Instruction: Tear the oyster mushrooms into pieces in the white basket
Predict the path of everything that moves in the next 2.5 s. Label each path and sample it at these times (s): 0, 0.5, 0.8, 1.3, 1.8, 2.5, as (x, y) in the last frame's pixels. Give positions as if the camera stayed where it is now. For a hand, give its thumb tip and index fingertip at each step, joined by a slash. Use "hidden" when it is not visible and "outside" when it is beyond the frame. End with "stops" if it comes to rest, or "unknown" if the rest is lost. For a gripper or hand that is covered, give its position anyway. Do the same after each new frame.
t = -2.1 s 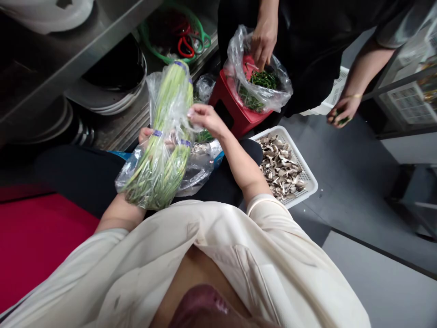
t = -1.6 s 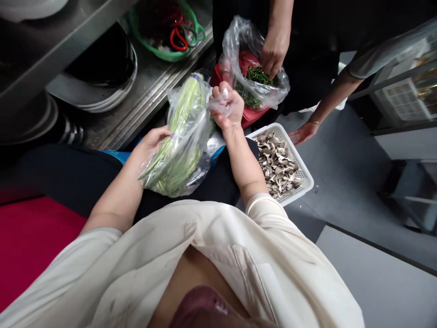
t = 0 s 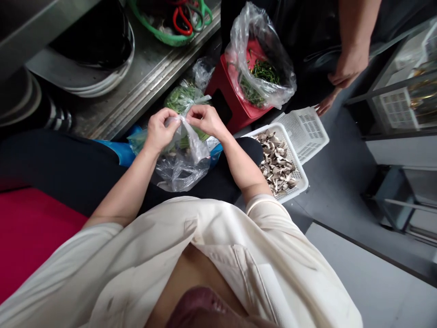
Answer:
left hand: (180, 122)/(176, 121) (174, 128)/(172, 127) (174, 130)/(171, 128) (176, 133)/(173, 129) (174, 131)/(173, 128) (177, 130)/(178, 128)
right hand: (181, 117)/(188, 121) (180, 125)/(181, 126) (177, 128)/(178, 129) (179, 129)/(180, 130) (178, 129)/(177, 130) (178, 128)/(182, 131)

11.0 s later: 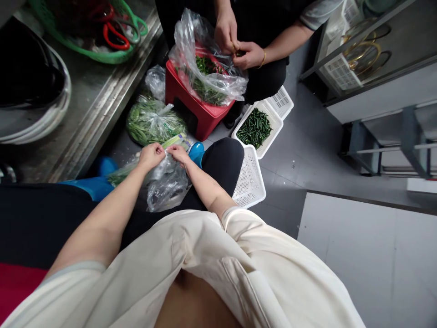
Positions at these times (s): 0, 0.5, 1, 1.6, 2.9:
left hand: (163, 153)/(164, 153) (165, 155)/(166, 155) (168, 151)/(167, 150) (163, 147)/(164, 145) (156, 156)/(151, 146)

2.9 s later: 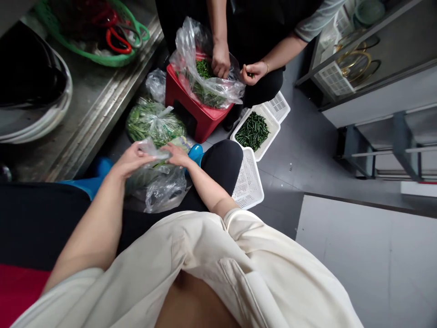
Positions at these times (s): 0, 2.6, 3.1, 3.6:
left hand: (155, 157)/(150, 148) (115, 177)/(112, 178) (152, 159)/(149, 150) (151, 165)/(146, 156)
right hand: (170, 155)/(165, 147) (158, 145)/(162, 150) unknown

